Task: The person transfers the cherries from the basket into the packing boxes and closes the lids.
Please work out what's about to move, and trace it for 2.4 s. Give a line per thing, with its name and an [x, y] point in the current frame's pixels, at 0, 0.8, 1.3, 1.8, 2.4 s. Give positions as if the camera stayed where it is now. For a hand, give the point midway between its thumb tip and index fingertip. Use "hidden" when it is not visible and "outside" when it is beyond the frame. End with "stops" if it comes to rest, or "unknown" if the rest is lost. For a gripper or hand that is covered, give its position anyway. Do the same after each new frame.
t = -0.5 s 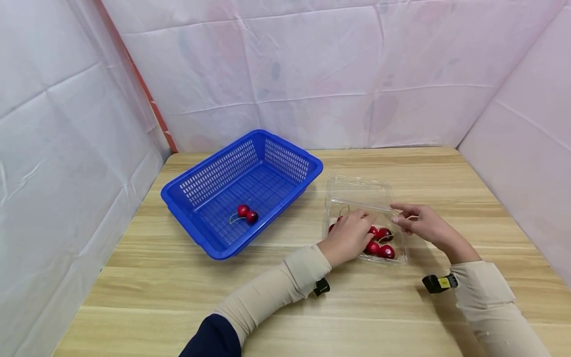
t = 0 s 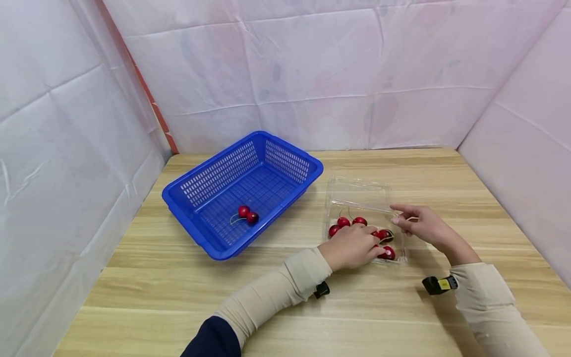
left hand: [393, 254] [409, 254] [348, 225] [280, 190] [265, 175]

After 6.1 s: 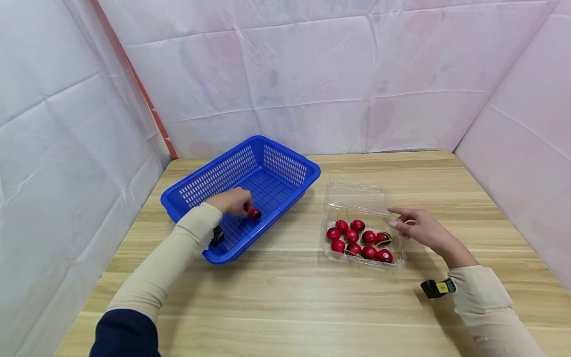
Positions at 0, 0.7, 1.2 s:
pair of red cherries: [253, 212] [256, 196] hidden
left hand: [255, 217] [257, 202] unknown

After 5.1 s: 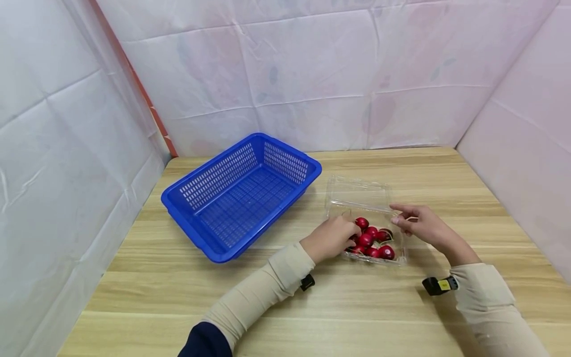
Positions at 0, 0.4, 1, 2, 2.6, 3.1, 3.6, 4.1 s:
left hand: [368, 244] [366, 243] [349, 198] [335, 206] [326, 221] [337, 253] [331, 248] unknown
right hand: [403, 215] [403, 215] [417, 201] [425, 177] [426, 216] [418, 234] [417, 228] unknown

